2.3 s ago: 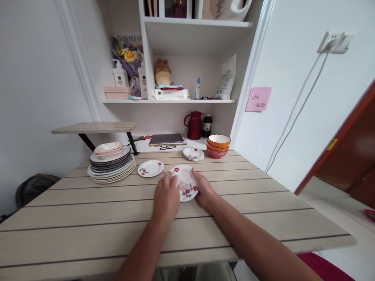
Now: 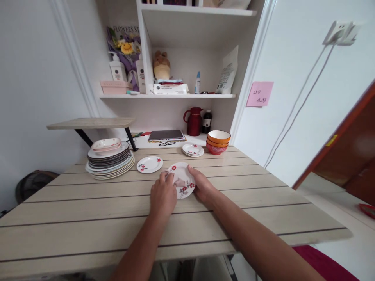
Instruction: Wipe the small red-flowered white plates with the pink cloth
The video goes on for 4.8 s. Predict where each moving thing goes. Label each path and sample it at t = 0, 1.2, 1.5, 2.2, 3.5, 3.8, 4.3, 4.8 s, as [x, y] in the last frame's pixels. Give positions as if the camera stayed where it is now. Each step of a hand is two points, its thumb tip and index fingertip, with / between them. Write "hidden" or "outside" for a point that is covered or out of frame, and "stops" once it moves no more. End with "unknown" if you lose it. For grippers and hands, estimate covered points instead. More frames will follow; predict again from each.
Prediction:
pink cloth: [178, 182] [179, 182] [179, 182] [179, 182] [177, 181] [161, 185] [177, 174] [172, 181]
left hand: [173, 186]/[173, 175] [174, 186]/[174, 173] [174, 188]/[176, 174] [174, 188]/[178, 175] [170, 182]/[173, 172] [181, 188]/[189, 175] [175, 179]/[173, 165] [187, 190]/[196, 183]

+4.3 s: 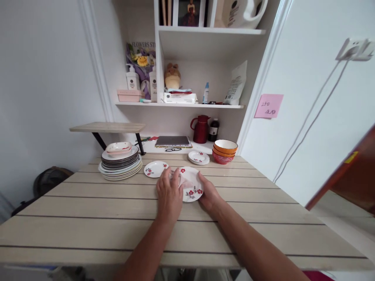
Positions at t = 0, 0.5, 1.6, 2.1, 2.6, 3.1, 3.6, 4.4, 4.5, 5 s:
pink cloth: [183, 180] [177, 187] [170, 184] [187, 186] [187, 179] [183, 185] [190, 189] [183, 186] [187, 189] [184, 186]
left hand: [180, 185]/[180, 171] [192, 197]/[201, 191] [183, 191]/[190, 176] [187, 193]/[195, 185] [184, 188]/[185, 174] [195, 198]/[205, 191] [190, 194]/[195, 179] [197, 196]/[199, 185] [196, 195]/[200, 185] [181, 186]/[177, 172]

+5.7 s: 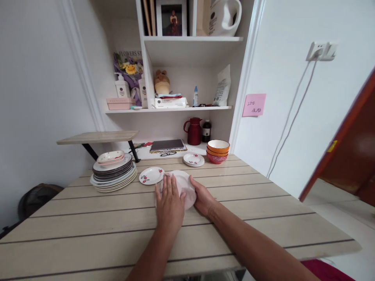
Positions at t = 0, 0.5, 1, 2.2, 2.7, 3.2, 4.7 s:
small white plate with red flowers: [179, 189] [180, 186] [182, 183] [181, 186] [186, 182] [183, 185] [187, 183]
pink cloth: [182, 189] [191, 199] [188, 203] [196, 209] [195, 212] [191, 205] [198, 216]
left hand: [181, 193]/[174, 177] [193, 202]/[193, 185] [187, 201]/[181, 183] [192, 205]/[193, 185] [189, 204]/[188, 184] [188, 202]/[185, 183] [194, 208]/[193, 187]
right hand: [188, 176]/[176, 179] [191, 175]/[178, 181] [192, 174]/[180, 177] [191, 176]/[182, 178] [195, 174]/[184, 175] [192, 175]/[183, 176] [196, 175]/[185, 177]

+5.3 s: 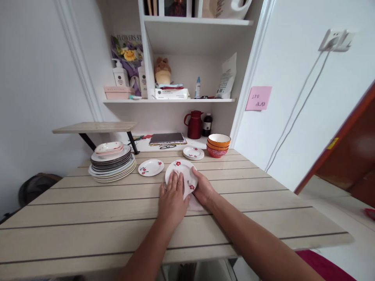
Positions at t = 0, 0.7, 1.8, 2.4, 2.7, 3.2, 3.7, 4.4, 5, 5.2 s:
left hand: [186, 195]/[182, 175] [196, 206]/[198, 184] [195, 205]/[198, 183] [186, 196]/[181, 177] [190, 199]/[188, 180] [188, 198]/[187, 178] [188, 198]/[187, 179] [189, 199]/[190, 180] [186, 196]/[185, 177] [186, 196]/[185, 177]

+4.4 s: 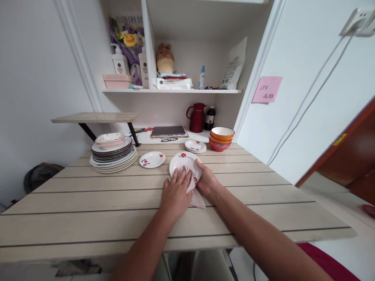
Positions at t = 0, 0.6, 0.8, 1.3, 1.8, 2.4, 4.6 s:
small white plate with red flowers: [185, 169] [184, 170] [184, 170] [184, 170] [187, 168] [189, 165] [197, 158]
pink cloth: [195, 197] [194, 196] [194, 196] [193, 196] [189, 190] [193, 192] hidden
left hand: [190, 191]/[192, 172] [187, 188]/[187, 169] [187, 188]/[186, 169] [187, 188]/[185, 169] [181, 175]/[175, 157] [187, 180]/[187, 179] unknown
right hand: [195, 161]/[185, 162] [193, 161]/[186, 161] [193, 161]/[186, 161] [193, 161]/[186, 161] [197, 159]/[188, 160] [201, 157]/[190, 158] [209, 155]/[202, 153]

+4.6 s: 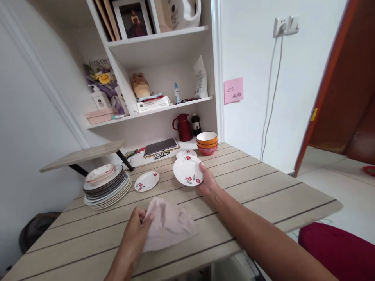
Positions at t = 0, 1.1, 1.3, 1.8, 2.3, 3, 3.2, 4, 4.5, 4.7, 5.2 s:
small white plate with red flowers: [189, 170] [189, 171] [189, 171] [187, 175] [186, 175] [185, 178] [182, 183] stops
pink cloth: hidden [176, 224] [171, 217] [174, 213] [171, 215] [157, 208] [147, 193] [184, 186] [184, 184] stops
right hand: [199, 164]/[193, 163] [199, 164]/[193, 163] [199, 165]/[193, 164] [196, 167]/[190, 166] [195, 167]/[188, 167] [193, 168]/[187, 169] [190, 171]/[185, 173] [187, 173]/[181, 176] [186, 172]/[180, 178] [186, 171]/[178, 178] [189, 169]/[178, 176]

